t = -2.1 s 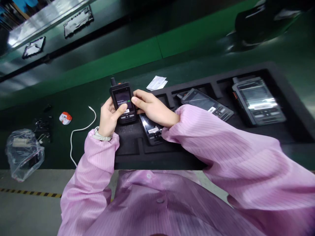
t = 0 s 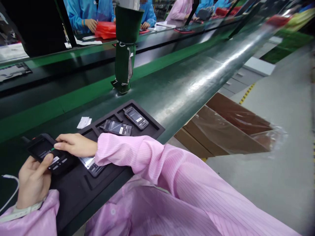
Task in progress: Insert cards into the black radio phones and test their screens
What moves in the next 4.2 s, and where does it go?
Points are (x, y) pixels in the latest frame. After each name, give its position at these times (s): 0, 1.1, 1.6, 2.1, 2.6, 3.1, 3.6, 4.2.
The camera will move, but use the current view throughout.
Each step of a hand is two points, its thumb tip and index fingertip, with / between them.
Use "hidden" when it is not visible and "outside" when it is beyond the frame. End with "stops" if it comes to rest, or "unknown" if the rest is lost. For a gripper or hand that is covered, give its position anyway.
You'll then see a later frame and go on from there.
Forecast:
left hand: (62, 155)/(48, 153) (62, 156)/(49, 150) (58, 153)/(51, 148) stops

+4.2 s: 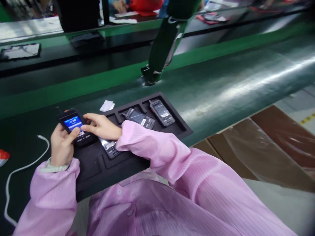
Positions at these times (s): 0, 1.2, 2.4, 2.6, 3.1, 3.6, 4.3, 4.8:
black radio phone: (76, 127) (83, 127) (89, 128) stops
left hand: (83, 127)/(75, 120) (78, 128)/(84, 122) stops
right hand: (79, 129)/(79, 123) (89, 129)/(84, 124) (90, 117)/(82, 121) (86, 128)/(83, 124) (91, 132)/(83, 123) (92, 134)/(83, 123) (90, 129)/(80, 121) (91, 132)/(79, 122)

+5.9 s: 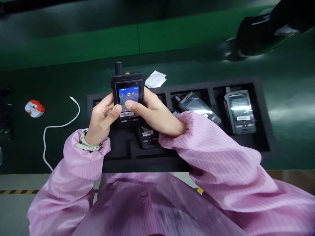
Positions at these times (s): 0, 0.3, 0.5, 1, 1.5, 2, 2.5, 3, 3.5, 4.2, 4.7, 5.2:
right hand: (125, 102)/(120, 91) (132, 98)/(121, 94) (127, 100)/(121, 92) (131, 100)/(120, 94) (133, 90)/(119, 91) (129, 102)/(120, 93) (130, 94)/(121, 92) (131, 93)/(120, 91) (130, 105)/(119, 93) (129, 94)/(117, 89) (128, 106)/(120, 92) (128, 96)/(119, 91)

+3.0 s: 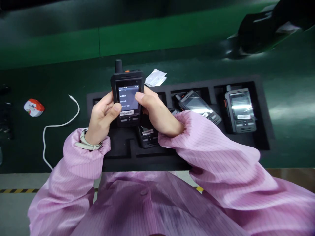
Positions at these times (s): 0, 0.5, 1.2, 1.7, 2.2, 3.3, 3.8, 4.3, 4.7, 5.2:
black radio phone: (128, 98) (127, 98) (129, 99) (128, 98) (128, 99) (133, 103) (131, 100) (130, 100) (134, 102) (132, 100)
left hand: (120, 105)/(127, 90) (120, 104)/(127, 89) (120, 104)/(127, 89) (119, 103)/(128, 89) (120, 105)/(127, 89) (128, 112)/(129, 89) (123, 108)/(129, 89) (122, 106)/(129, 89) (126, 110)/(130, 90) (124, 108)/(129, 89)
right hand: (131, 92)/(119, 90) (129, 104)/(118, 92) (128, 93)/(117, 88) (128, 105)/(119, 90) (128, 94)/(119, 89) (123, 95)/(129, 84) (118, 112)/(122, 75) (128, 108)/(122, 73) (127, 95)/(128, 82) (120, 109)/(123, 79)

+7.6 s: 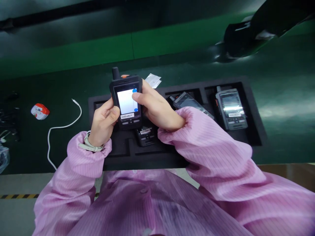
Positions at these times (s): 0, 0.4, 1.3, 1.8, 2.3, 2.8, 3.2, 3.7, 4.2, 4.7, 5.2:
right hand: (130, 95)/(118, 82) (129, 116)/(113, 80) (122, 114)/(121, 66) (132, 105)/(120, 67) (123, 97)/(124, 79) (123, 103)/(118, 76) (128, 114)/(118, 73) (132, 104)/(120, 72) (118, 115)/(120, 72) (128, 95)/(118, 78) (138, 82)/(120, 78)

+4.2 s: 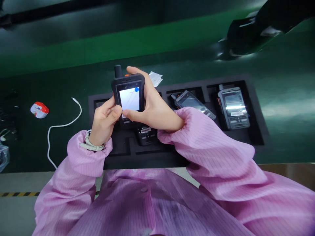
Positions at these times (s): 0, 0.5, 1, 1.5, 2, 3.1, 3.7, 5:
black radio phone: (129, 100) (129, 100) (129, 101) (128, 100) (128, 100) (120, 97) (123, 98) (127, 100)
left hand: (121, 105)/(127, 95) (121, 104)/(128, 95) (121, 104)/(128, 95) (121, 103)/(128, 94) (120, 103)/(128, 93) (115, 99)/(121, 90) (117, 99)/(123, 92) (119, 102)/(126, 93)
right hand: (118, 114)/(120, 69) (128, 94)/(118, 76) (139, 80)/(121, 76) (133, 92)/(121, 71) (128, 101)/(121, 74) (123, 120)/(114, 108) (133, 99)/(128, 70) (125, 108)/(120, 74)

